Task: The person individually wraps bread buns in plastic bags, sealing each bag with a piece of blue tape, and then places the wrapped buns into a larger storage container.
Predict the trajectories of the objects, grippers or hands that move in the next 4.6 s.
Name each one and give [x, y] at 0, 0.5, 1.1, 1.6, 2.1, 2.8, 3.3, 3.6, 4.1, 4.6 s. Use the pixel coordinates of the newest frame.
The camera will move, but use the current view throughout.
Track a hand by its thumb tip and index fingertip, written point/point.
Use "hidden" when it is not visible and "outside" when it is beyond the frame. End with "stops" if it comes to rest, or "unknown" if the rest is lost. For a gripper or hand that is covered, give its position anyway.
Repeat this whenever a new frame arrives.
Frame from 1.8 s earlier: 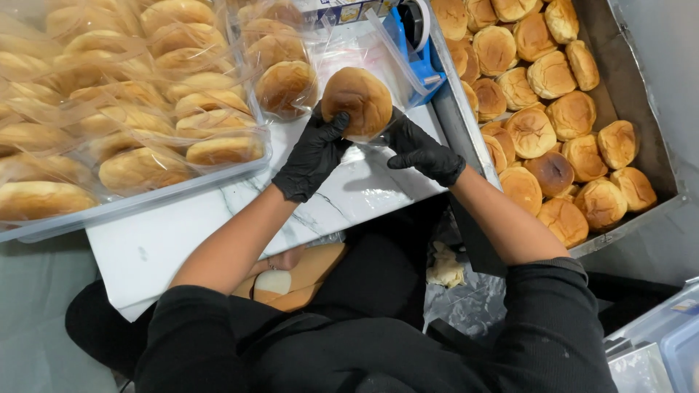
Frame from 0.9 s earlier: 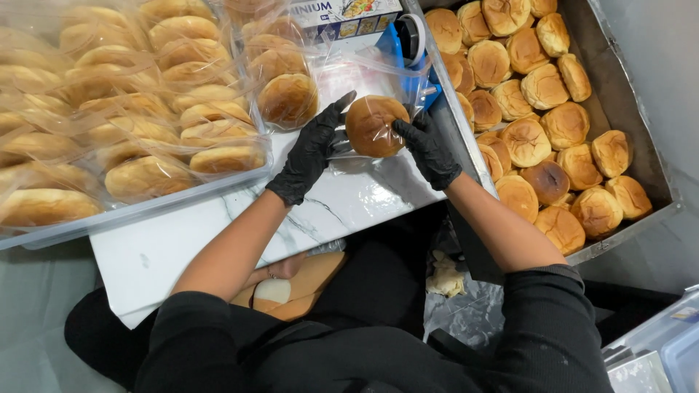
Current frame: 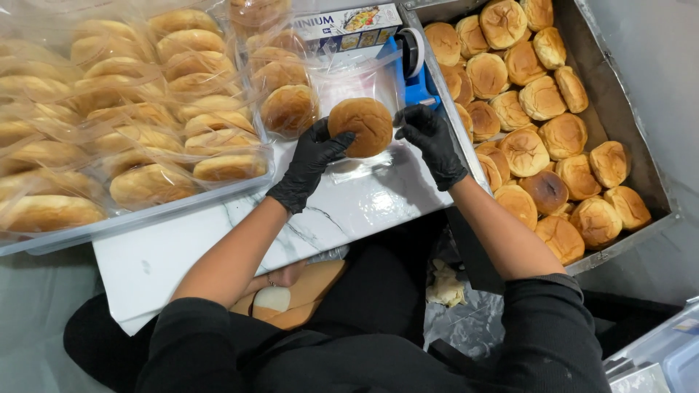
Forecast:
bread bun in clear plastic bag: [360, 127] [354, 118] [364, 132] [362, 137] [364, 144] [391, 121] [393, 119] [415, 100] [342, 149] [297, 135]
left hand: [361, 133]/[349, 118] [354, 122]/[340, 112] [365, 138]/[352, 119] [359, 134]/[350, 124] [368, 144]/[355, 127] [353, 132]/[348, 139] [360, 139]/[356, 148] [367, 161]/[364, 162] [283, 244]/[281, 230] [283, 245]/[281, 231]
right hand: [400, 124]/[401, 115] [390, 135]/[396, 131] [380, 151]/[381, 118] [373, 154]/[376, 121] [371, 152]/[374, 124] [402, 118]/[404, 104] [406, 115]/[410, 104] [429, 100]/[430, 93] [355, 151]/[357, 125] [309, 137]/[314, 125]

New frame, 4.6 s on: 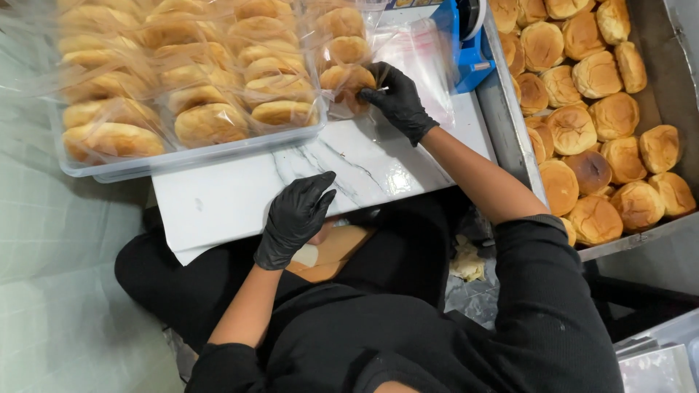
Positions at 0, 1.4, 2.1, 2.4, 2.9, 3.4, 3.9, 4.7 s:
clear plastic bag: hidden [413, 87] [405, 130] [412, 128] [407, 144] [401, 137] [404, 141] [410, 157]
left hand: [332, 191]/[333, 176] [402, 148]/[411, 132] [396, 120]/[402, 100] [387, 119]/[399, 100] [387, 119]/[384, 113] [381, 121]/[373, 122] [389, 120]/[384, 115] [394, 161]/[406, 121]
right hand: [361, 89]/[366, 77] [449, 86]/[446, 80] [419, 152]/[416, 115] [470, 84]/[463, 49] [416, 114]/[422, 103] [418, 107]/[421, 100] [418, 103]/[416, 98] [404, 141]/[405, 102]

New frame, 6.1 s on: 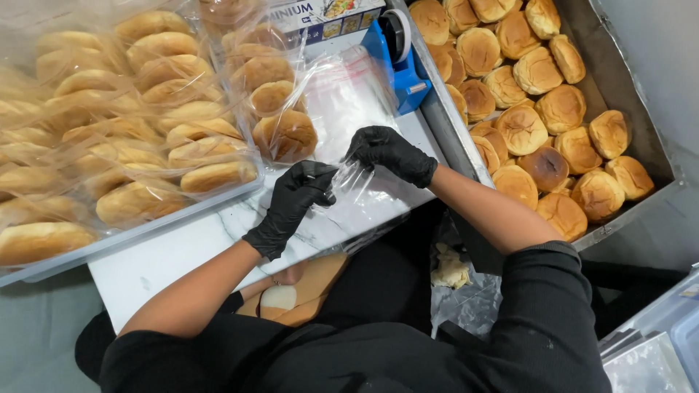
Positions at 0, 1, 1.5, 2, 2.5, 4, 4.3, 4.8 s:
clear plastic bag: [369, 199] [368, 190] [365, 189] [367, 185] [368, 185] [369, 192] [362, 196] [357, 199]
left hand: [334, 176]/[327, 169] [325, 168]/[329, 167] [318, 162]/[318, 168] [329, 172]/[319, 168] [329, 164]/[323, 162] [325, 169]/[322, 166] [319, 167]/[317, 172] [316, 172]/[311, 172]
right hand: [350, 157]/[350, 150] [364, 150]/[363, 140] [364, 145]/[363, 146] [362, 141]/[362, 136] [363, 135]/[363, 138] [366, 141]/[364, 141] [429, 92]/[414, 79] [545, 106]/[550, 99]

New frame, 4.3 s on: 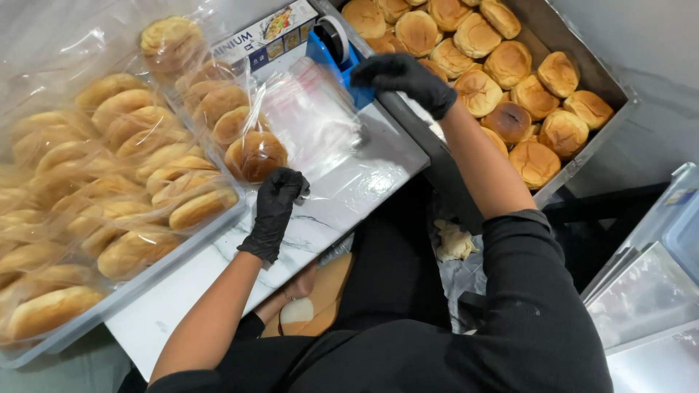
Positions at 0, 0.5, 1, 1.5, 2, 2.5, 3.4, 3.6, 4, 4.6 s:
golden bread bun: [491, 144] [491, 144] [491, 144] [482, 63] [503, 34] [478, 24] [315, 128] [312, 147] [328, 155] [334, 173]
left hand: [297, 176]/[297, 181] [296, 181]/[292, 182] [303, 175]/[300, 176] [305, 176]/[304, 171] [307, 181]/[307, 172] [317, 183]/[321, 175] [312, 184]/[323, 182] [313, 188]/[323, 183] [312, 185]/[319, 180] [312, 179]/[306, 188]
right hand: [374, 80]/[358, 73] [493, 66]/[495, 58] [464, 128]/[465, 113] [494, 63]/[499, 52] [498, 52]/[505, 35] [476, 44]/[483, 16] [329, 126]/[323, 97] [325, 140]/[312, 116] [328, 139]/[312, 123] [325, 159]/[315, 149]

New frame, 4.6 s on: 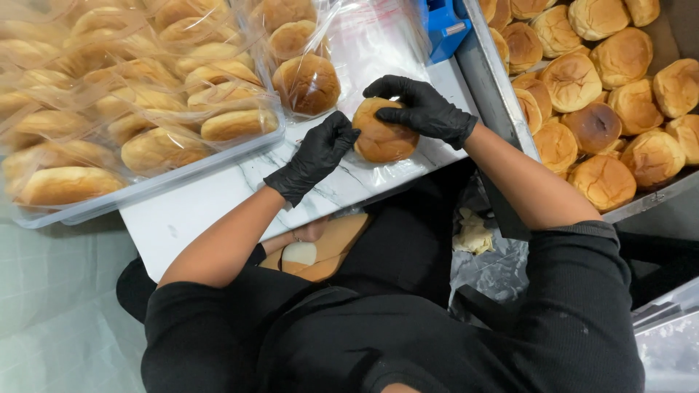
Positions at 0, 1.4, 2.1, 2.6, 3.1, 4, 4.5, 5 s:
clear plastic bag: [388, 153] [375, 163] [376, 163] [372, 164] [375, 153] [361, 139] stops
golden bread bun: [384, 130] [371, 142] [376, 139] [374, 151] [377, 136] [360, 118] [360, 129] [357, 134]
left hand: [356, 129]/[346, 138] [344, 114]/[340, 122] [337, 115]/[341, 114] [347, 112]/[346, 118] [354, 111]/[354, 114] [348, 129]/[355, 102] [360, 129]/[356, 103] [356, 127]/[349, 103]
right hand: [378, 111]/[370, 96] [373, 144]/[372, 131] [380, 133]/[380, 124] [374, 143]/[377, 133] [380, 125]/[380, 114] [387, 106]/[375, 84] [374, 118]/[371, 91] [369, 122]/[365, 100]

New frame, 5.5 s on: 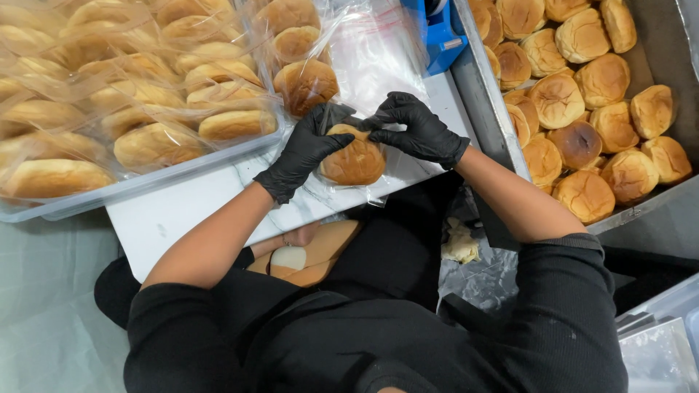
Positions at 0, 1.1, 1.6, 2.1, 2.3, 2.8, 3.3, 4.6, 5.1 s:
clear plastic bag: [353, 157] [346, 163] [359, 132] [366, 127] [365, 124] [363, 110] [369, 106] [363, 113] [363, 121]
golden bread bun: [352, 155] [345, 170] [358, 139] [362, 133] [361, 130] [362, 121] [369, 120] [364, 127] [362, 135]
left hand: [357, 132]/[351, 113] [347, 118]/[341, 111] [352, 130]/[341, 82] [352, 136]/[350, 105] [351, 131]/[347, 100] [352, 116]/[341, 94] [335, 110]/[343, 87] [337, 106]/[345, 93] [355, 104]/[357, 100]
right hand: [366, 138]/[366, 126] [360, 151]/[356, 142] [386, 128]/[384, 119] [410, 110]/[412, 103] [417, 101]/[418, 85] [376, 97]/[371, 101] [400, 84]/[384, 86] [384, 90]/[382, 89] [373, 110]/[369, 105]

